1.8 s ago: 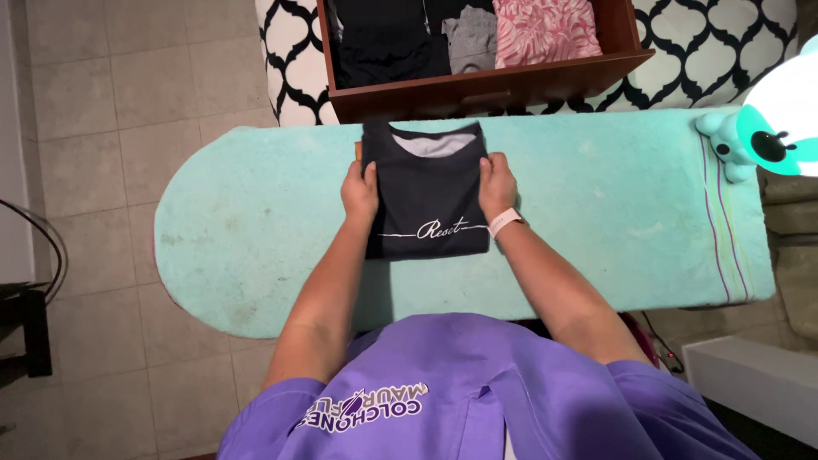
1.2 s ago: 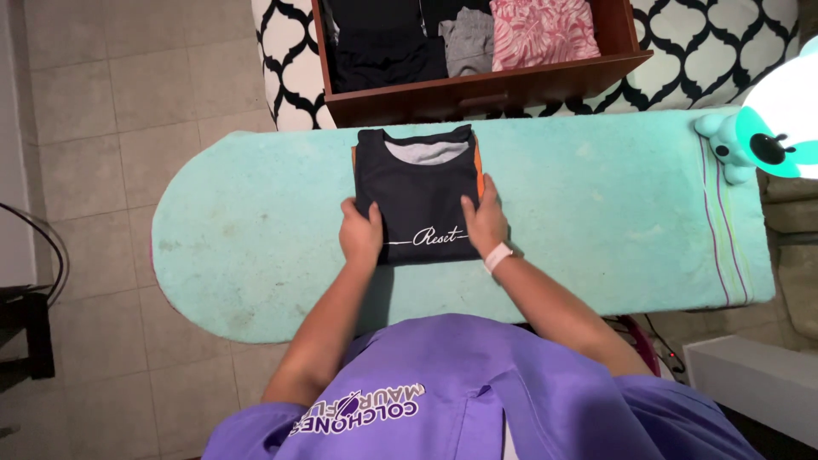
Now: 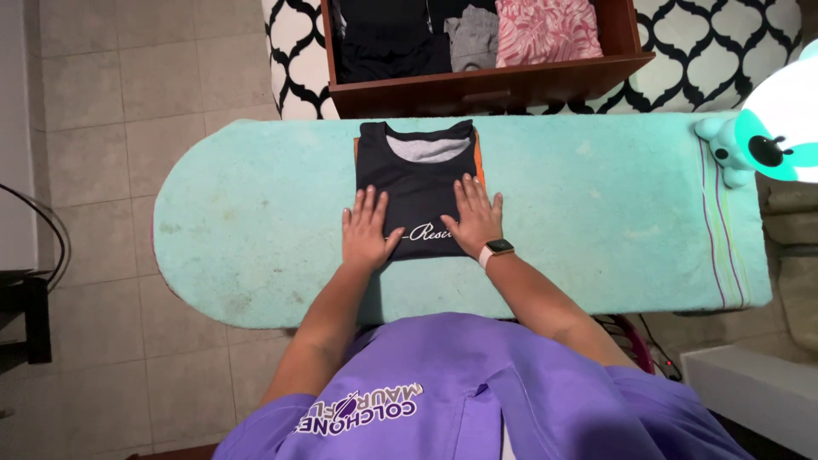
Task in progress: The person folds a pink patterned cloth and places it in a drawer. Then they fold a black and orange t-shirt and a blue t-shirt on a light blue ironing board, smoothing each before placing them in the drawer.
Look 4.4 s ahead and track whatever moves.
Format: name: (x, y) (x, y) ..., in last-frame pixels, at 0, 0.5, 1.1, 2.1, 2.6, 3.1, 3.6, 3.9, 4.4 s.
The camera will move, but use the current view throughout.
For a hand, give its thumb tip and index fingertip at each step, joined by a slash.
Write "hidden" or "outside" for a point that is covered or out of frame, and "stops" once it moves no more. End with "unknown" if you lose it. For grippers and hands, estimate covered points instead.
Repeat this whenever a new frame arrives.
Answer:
black and orange t-shirt: (418, 189) (426, 198) (433, 80) outside outside stops
left hand: (403, 230)/(385, 193) (396, 210)/(376, 207) (381, 103)/(375, 61) outside (389, 14)/outside (387, 32)/outside (393, 45)/(398, 23) (407, 83)/(415, 60) (430, 227)/(450, 206)
right hand: (440, 216)/(455, 181) (453, 204)/(467, 206) (475, 91)/(484, 79) outside (387, 10)/outside (392, 32)/outside (413, 58)/(405, 19) (428, 98)/(420, 54) (442, 252)/(453, 211)

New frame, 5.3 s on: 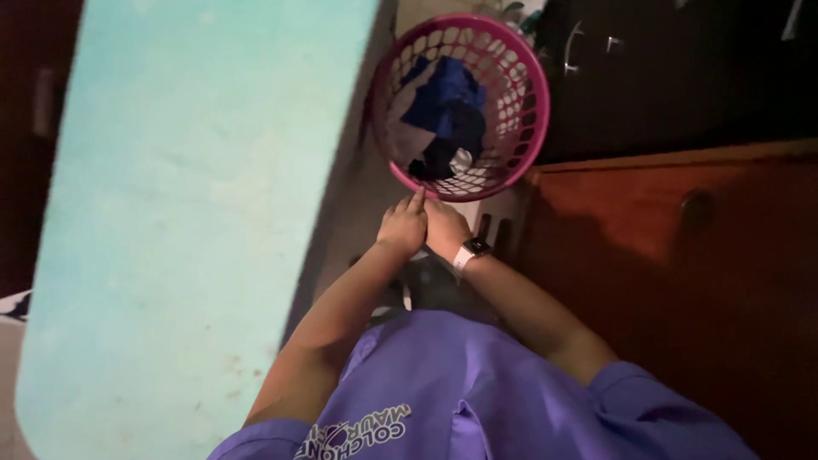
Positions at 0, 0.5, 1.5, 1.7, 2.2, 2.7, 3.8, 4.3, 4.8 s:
blue t-shirt: (445, 105) (445, 105) (441, 96) (447, 94) (444, 151) (459, 221) (199, 249) (201, 223) (191, 205)
left hand: (419, 220)/(426, 206) (442, 184)/(445, 177) (437, 135)/(436, 121) (428, 144)/(425, 125) (430, 173)/(434, 173) (490, 222)/(502, 221) (195, 320)/(201, 309) (146, 331)/(153, 322) (253, 281)/(195, 287)
right hand: (424, 221)/(420, 206) (443, 172)/(438, 165) (446, 104)/(450, 96) (436, 122)/(445, 120) (433, 167)/(429, 158) (472, 221)/(466, 189) (198, 149)/(212, 133) (181, 84)/(193, 55) (234, 157)/(215, 144)

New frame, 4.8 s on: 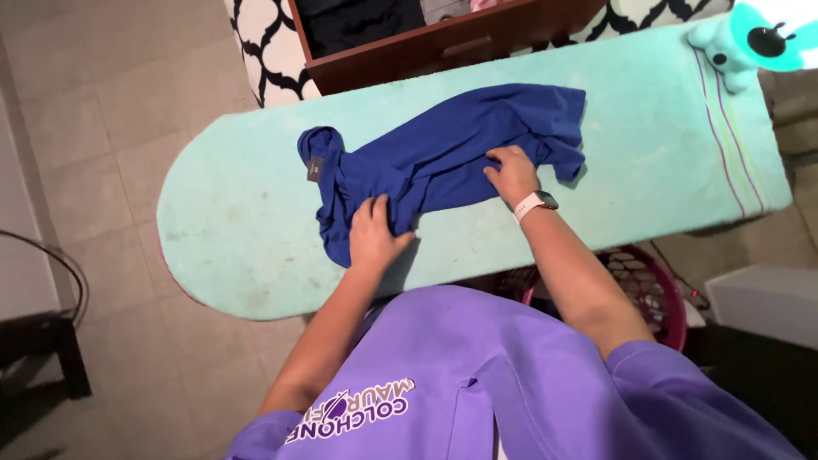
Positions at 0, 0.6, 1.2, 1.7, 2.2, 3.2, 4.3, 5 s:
blue t-shirt: (437, 160) (444, 158) (450, 199) (451, 194) (436, 168) (422, 165) (430, 190) (431, 189)
left hand: (406, 236)/(382, 196) (342, 221)/(351, 210) (362, 227)/(339, 235) (327, 178)/(328, 176) (341, 124)/(333, 105) (324, 251)/(285, 262) (309, 271)/(302, 275) (347, 281)/(340, 266)
right hand: (484, 170)/(487, 153) (560, 143)/(576, 124) (545, 184)/(545, 163) (536, 154)/(540, 151) (529, 95)/(542, 47) (552, 197)/(550, 186) (583, 228)/(617, 226) (576, 213)/(591, 205)

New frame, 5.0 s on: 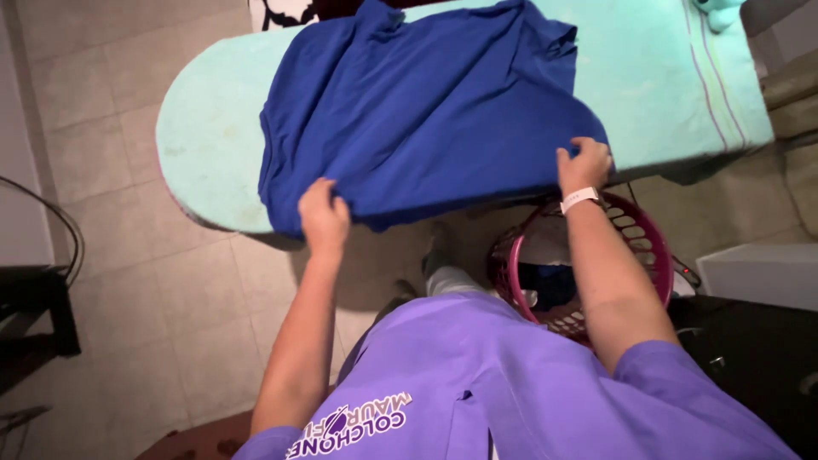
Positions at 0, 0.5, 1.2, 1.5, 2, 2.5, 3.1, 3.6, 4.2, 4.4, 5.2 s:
blue t-shirt: (422, 118) (423, 123) (425, 125) (429, 114) (414, 110) (409, 117) (406, 100) (399, 110) (409, 104) stops
left hand: (336, 199)/(330, 181) (330, 100)/(322, 88) (324, 55)/(295, 48) (291, 34)/(286, 42) (284, 49)/(258, 27) (429, 111)/(414, 78) (420, 105)/(402, 76) (457, 143)/(446, 112) (456, 182)/(451, 152) (446, 193)/(440, 161) (378, 204)/(355, 184)
right hand: (562, 151)/(576, 142) (553, 87)/(564, 77) (534, 34)/(553, 33) outside/(555, 3) outside outside (495, 66)/(508, 36) (538, 89)/(562, 86) (562, 134)/(571, 131) (579, 140)/(594, 136) (599, 181)/(613, 174)

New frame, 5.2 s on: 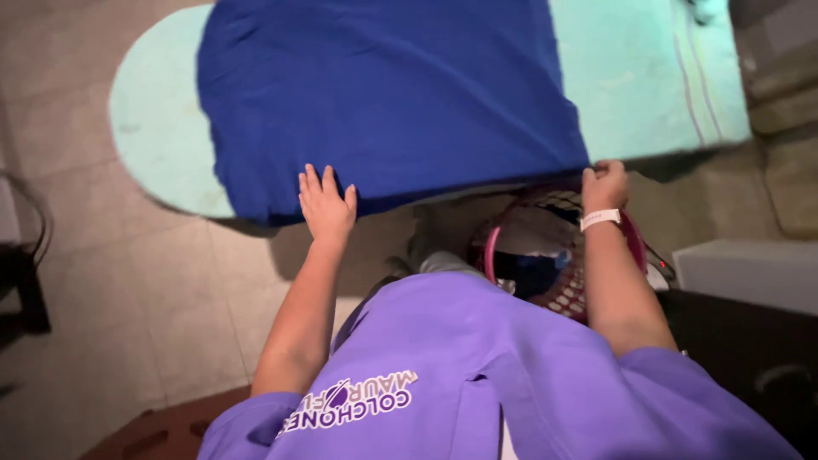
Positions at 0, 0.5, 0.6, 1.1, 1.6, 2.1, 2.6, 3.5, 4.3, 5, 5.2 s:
blue t-shirt: (390, 92) (388, 88) (392, 95) (382, 94) (372, 86) (385, 88) (384, 87) (368, 75) (375, 93) (363, 101) (369, 98)
left hand: (351, 191)/(328, 169) (248, 192)/(232, 192) (251, 193)/(243, 193) (229, 191)/(221, 176) (269, 137)/(246, 129) (235, 69)/(210, 53) (241, 6)/(237, 21) (258, 27)/(275, 18) (313, 75)/(301, 41) (398, 87)/(376, 42) (399, 88)/(377, 38)
right hand: (579, 173)/(593, 167) (403, 184)/(397, 156) (394, 187)/(388, 158) (375, 154)/(370, 134) (376, 101)/(372, 69) (346, 90)/(346, 56) (294, 45)/(293, 23) outside (373, 62)/(377, 36) (509, 24)/(530, 9) (502, 0)/outside

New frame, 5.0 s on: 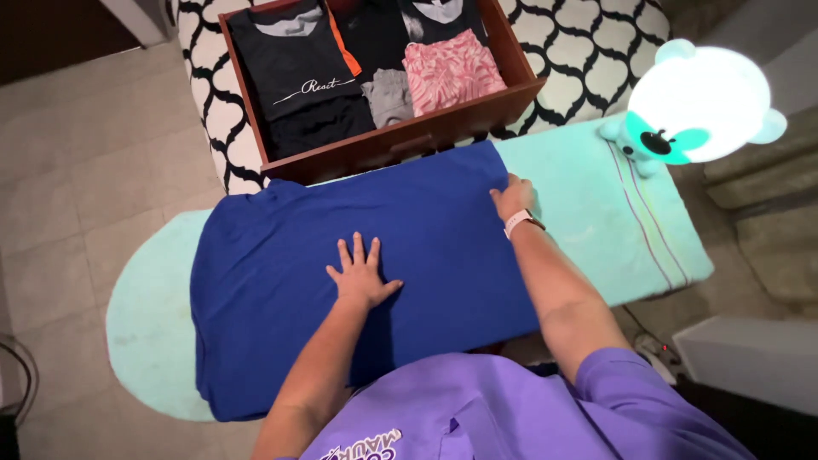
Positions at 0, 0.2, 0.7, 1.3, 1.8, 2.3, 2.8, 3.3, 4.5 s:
blue t-shirt: (364, 268) (370, 269) (373, 269) (371, 271) (371, 271) (370, 264) (375, 269) (383, 253) (382, 293)
left hand: (400, 284)/(376, 242) (401, 286)/(377, 240) (403, 287)/(378, 239) (407, 293)/(387, 264) (381, 318)/(356, 293) (388, 360)/(378, 331) (364, 389)/(345, 359) (283, 381)/(253, 390) (281, 429)/(287, 405)
right hand: (491, 193)/(508, 178) (482, 178)/(503, 164) (492, 157)/(501, 147) (433, 278)/(430, 245) (518, 251)/(532, 228) (530, 287)/(543, 278) (550, 309)/(564, 305) (549, 317)/(539, 326) (585, 324)/(580, 339)

